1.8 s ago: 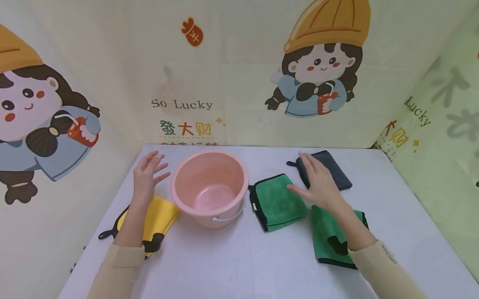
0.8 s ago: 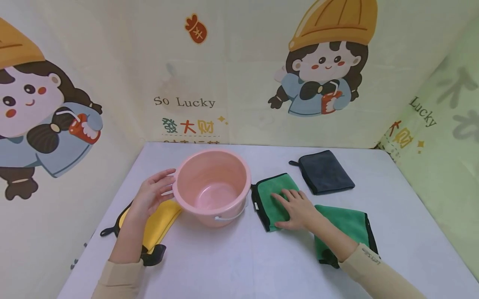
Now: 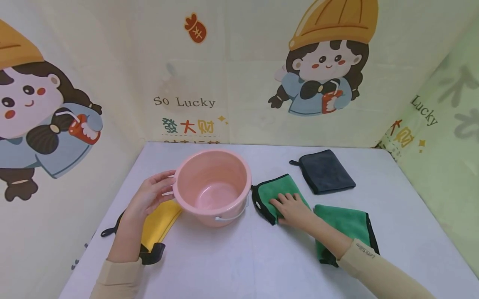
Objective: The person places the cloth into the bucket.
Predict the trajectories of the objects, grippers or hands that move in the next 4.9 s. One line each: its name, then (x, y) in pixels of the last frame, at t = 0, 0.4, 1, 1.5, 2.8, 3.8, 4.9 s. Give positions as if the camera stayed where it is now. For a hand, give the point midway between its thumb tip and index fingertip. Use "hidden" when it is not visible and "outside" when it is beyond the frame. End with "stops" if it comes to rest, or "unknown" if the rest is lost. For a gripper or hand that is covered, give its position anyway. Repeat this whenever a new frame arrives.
green cloth with black trim: (278, 197) (278, 193) (277, 183) (276, 157) (219, 168) (213, 178) (213, 191)
right hand: (274, 211) (276, 206) (281, 188) (279, 162) (213, 177) (199, 190) (203, 196)

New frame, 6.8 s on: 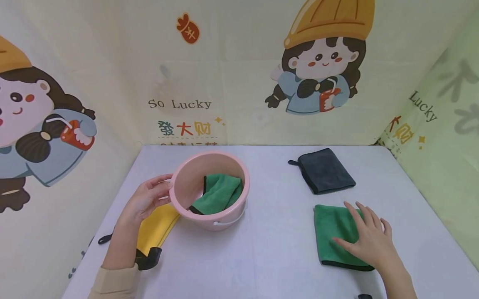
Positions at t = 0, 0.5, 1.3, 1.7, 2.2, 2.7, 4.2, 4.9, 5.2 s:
green cloth with black trim: (342, 236) (343, 236) (342, 236) (342, 235) (341, 234) (337, 217) (243, 164) (210, 176) (203, 186)
right hand: (341, 223) (341, 235) (345, 237) (345, 236) (346, 232) (342, 215) (252, 162) (209, 172) (198, 184)

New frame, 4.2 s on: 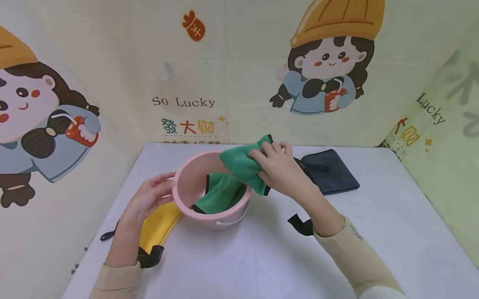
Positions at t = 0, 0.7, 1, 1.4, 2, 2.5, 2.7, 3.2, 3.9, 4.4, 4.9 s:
green cloth with black trim: (249, 164) (217, 174) (210, 185) (211, 191) (214, 194) stops
right hand: (256, 162) (213, 171) (202, 183) (197, 189) (204, 198) (204, 197) (203, 187) (260, 150) (319, 166) (321, 174) (321, 175)

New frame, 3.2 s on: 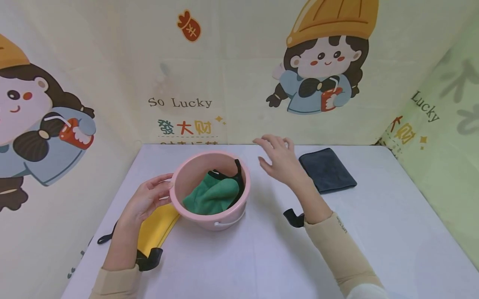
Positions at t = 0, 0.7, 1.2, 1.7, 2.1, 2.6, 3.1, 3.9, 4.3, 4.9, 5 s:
dark gray cloth: (327, 171) (327, 171) (326, 170) (326, 168) (326, 166) (324, 163) (314, 149) (262, 144) (235, 155) (213, 172) (210, 175)
right hand: (257, 150) (316, 165) (318, 173) (319, 174) (321, 173) (324, 166) (315, 154) (270, 153) (240, 167) (214, 181) (210, 184)

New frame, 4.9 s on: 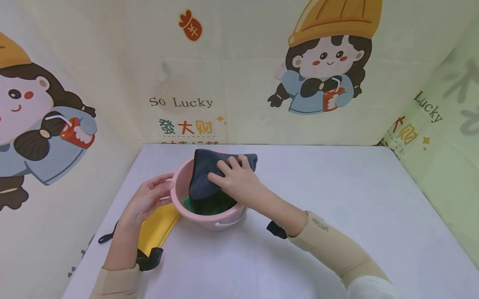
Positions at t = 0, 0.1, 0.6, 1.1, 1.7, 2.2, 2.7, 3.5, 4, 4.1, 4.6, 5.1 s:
dark gray cloth: (214, 173) (211, 175) (204, 179) (204, 182) (207, 186) (206, 189) (211, 188) stops
left hand: (173, 179) (173, 179) (173, 179) (173, 179) (173, 179) (173, 179) (173, 179) (173, 179) (169, 180) (165, 181) (153, 203) (157, 224)
right hand: (214, 182) (211, 184) (201, 193) (202, 197) (206, 200) (206, 198) (246, 141) (247, 169) stops

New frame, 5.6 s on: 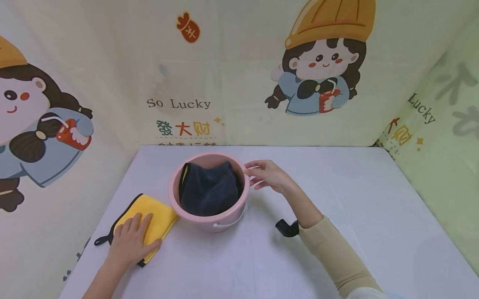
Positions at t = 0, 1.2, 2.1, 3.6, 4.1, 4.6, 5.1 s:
yellow cloth with black trim: (145, 225) (141, 219) (138, 196) (212, 175) (218, 178) (217, 181) (218, 184)
left hand: (153, 231) (145, 225) (133, 202) (210, 188) (222, 193) (225, 197) (225, 201)

